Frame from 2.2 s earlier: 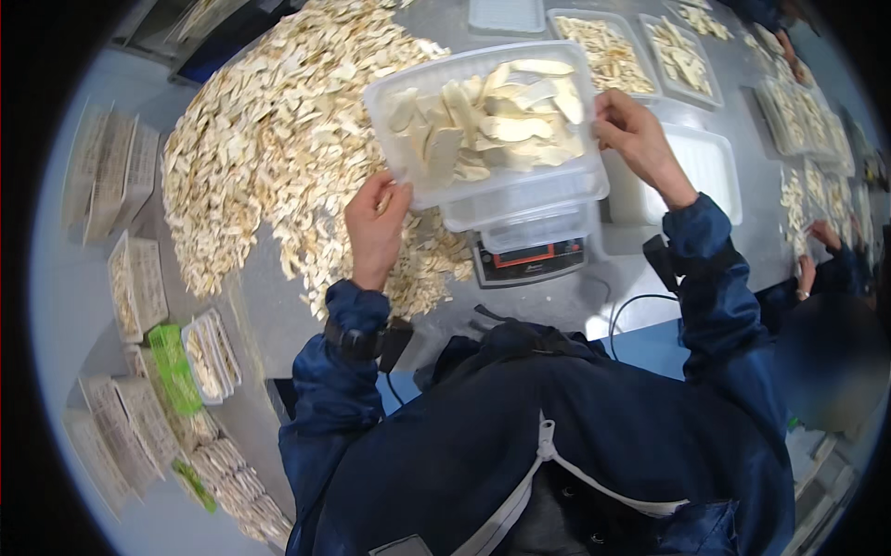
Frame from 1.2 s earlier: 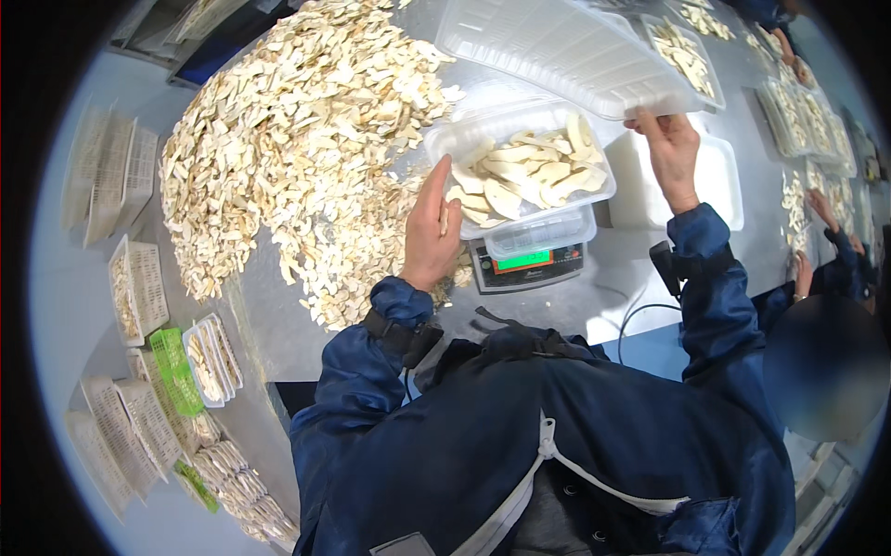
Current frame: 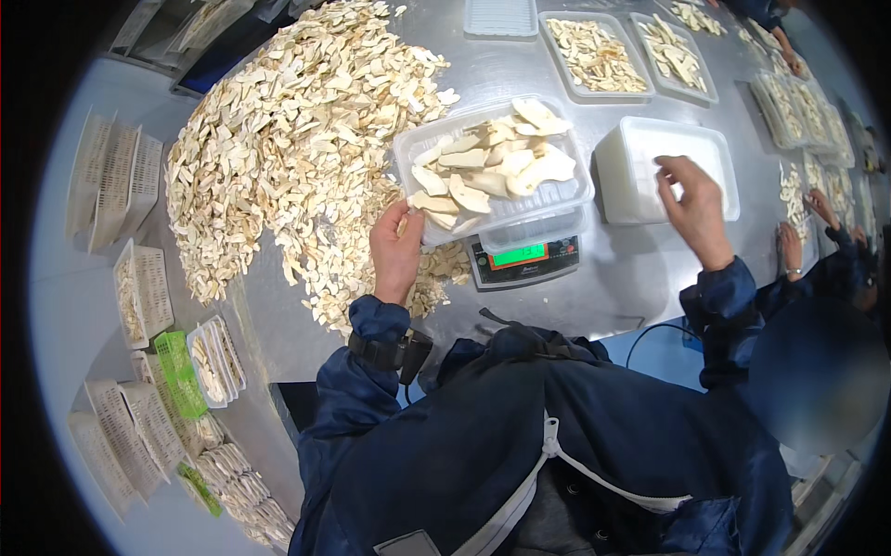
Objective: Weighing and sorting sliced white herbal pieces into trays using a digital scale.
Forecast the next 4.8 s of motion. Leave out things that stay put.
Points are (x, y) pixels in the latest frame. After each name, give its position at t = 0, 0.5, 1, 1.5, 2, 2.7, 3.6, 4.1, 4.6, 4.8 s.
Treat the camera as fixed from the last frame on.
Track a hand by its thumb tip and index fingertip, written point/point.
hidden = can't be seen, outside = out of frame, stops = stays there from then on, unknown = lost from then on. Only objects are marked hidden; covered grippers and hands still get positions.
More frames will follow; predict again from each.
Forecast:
clear plastic tray: (490, 167) (461, 179) (442, 186) (520, 179) hidden hidden hidden hidden hidden hidden
clear plastic tray: (522, 202) (514, 185) (634, 114) (530, 164) (515, 176) stops
batch of large white herb slices: (490, 167) (457, 179) (441, 188) hidden hidden hidden hidden hidden hidden hidden
handful of herb slices: hidden hidden hidden hidden hidden hidden hidden (293, 203) (283, 190) (279, 190)
left hand: (419, 212)/(419, 203) (392, 231)/(394, 219) (376, 241)/(379, 230) (437, 234)/(436, 222) (348, 203)/(394, 173) (243, 454)/(245, 454) (330, 266)/(298, 245) (313, 245)/(269, 223) (293, 205)/(264, 191) (291, 206)/(266, 190)
right hand: (666, 176)/(663, 163) (577, 189)/(581, 173) (717, 121)/(715, 101) (559, 100)/(547, 91) (609, 144)/(589, 123) (616, 234)/(603, 223) (350, 266)/(342, 227) (327, 233)/(316, 189) (299, 197)/(299, 156) (294, 198)/(286, 161)

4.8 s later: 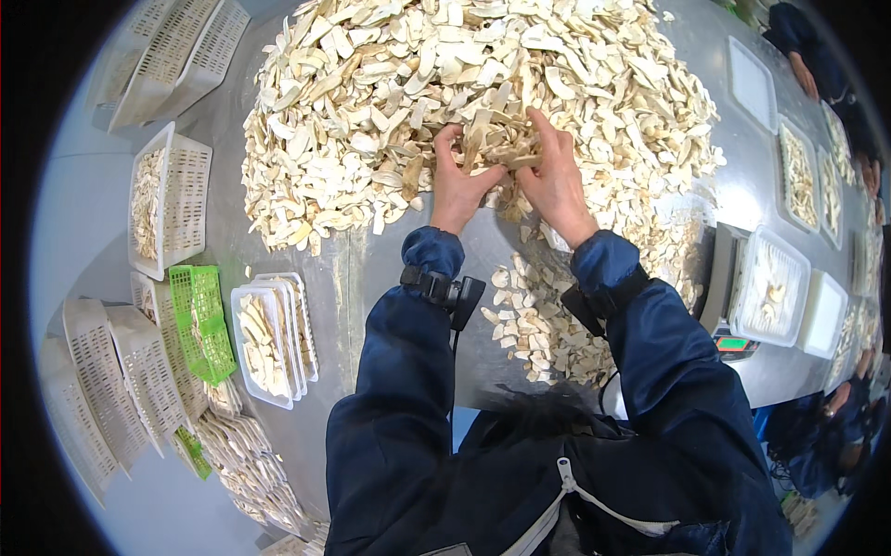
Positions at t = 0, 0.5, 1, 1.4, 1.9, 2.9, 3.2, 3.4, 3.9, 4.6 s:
handful of herb slices: (493, 139) (493, 153) (498, 176) (680, 225) (775, 285) (778, 292) stops
few white herb slices: hidden hidden hidden hidden hidden (723, 231) (770, 272) (772, 272) hidden hidden
left hand: (501, 169)/(459, 126) (506, 177)/(490, 138) (511, 202)/(481, 155) (675, 259)/(680, 189) (761, 301)/(778, 264) (737, 239)/(742, 220) (783, 259)/(786, 247) (786, 254)/(789, 241) (480, 176)/(481, 159) (638, 245)/(636, 231)
right hand: (526, 166)/(539, 110) (528, 174)/(517, 135) (529, 204)/(517, 163) (691, 266)/(712, 221) (790, 318)/(800, 288) (769, 381)/(768, 367) (770, 385)/(771, 369) (769, 393)/(770, 378) (731, 371)/(729, 360) (688, 361)/(685, 350)

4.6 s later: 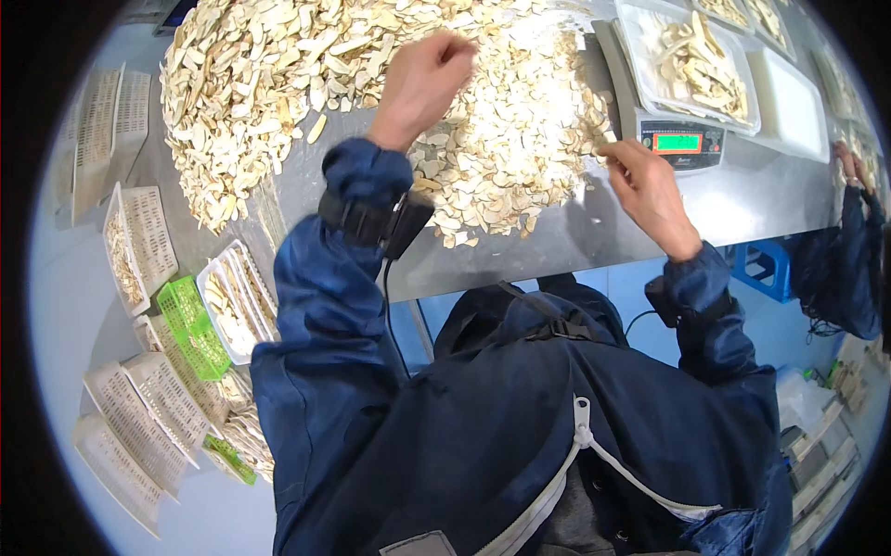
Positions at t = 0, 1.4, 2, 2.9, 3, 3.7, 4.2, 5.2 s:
small herb slice fragments: hidden hidden hidden (394, 105) (390, 102) (383, 88) hidden hidden
left hand: (468, 58)/(471, 52) (463, 128)/(458, 124) (413, 112)/(416, 107) (408, 105)/(403, 101) (406, 103)/(403, 102) (395, 79)/(394, 76) (414, 61)/(409, 54) (448, 63)/(443, 51)
right hand: (618, 167)/(608, 156) (520, 110)/(522, 103) (511, 94)/(508, 97) (449, 61)/(444, 61) (444, 63)/(442, 58) (435, 61)/(434, 65) (444, 92)/(449, 87) (493, 48)/(491, 42)

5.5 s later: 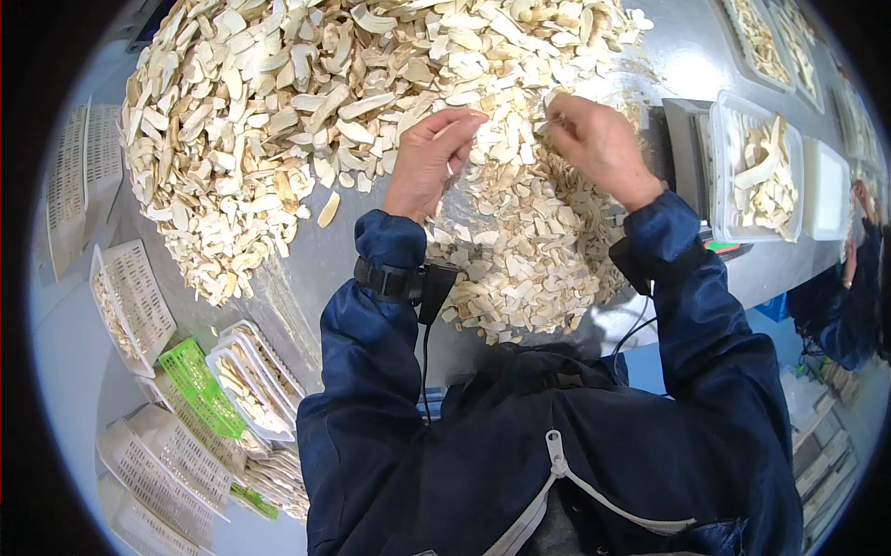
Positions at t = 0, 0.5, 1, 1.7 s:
left hand: (475, 120)/(479, 128) (531, 96)/(529, 77) (462, 119)/(469, 115) (467, 168)/(456, 161)
right hand: (559, 124)/(559, 119) (583, 153)/(581, 151) (536, 197)/(540, 187) (649, 279)/(658, 275)

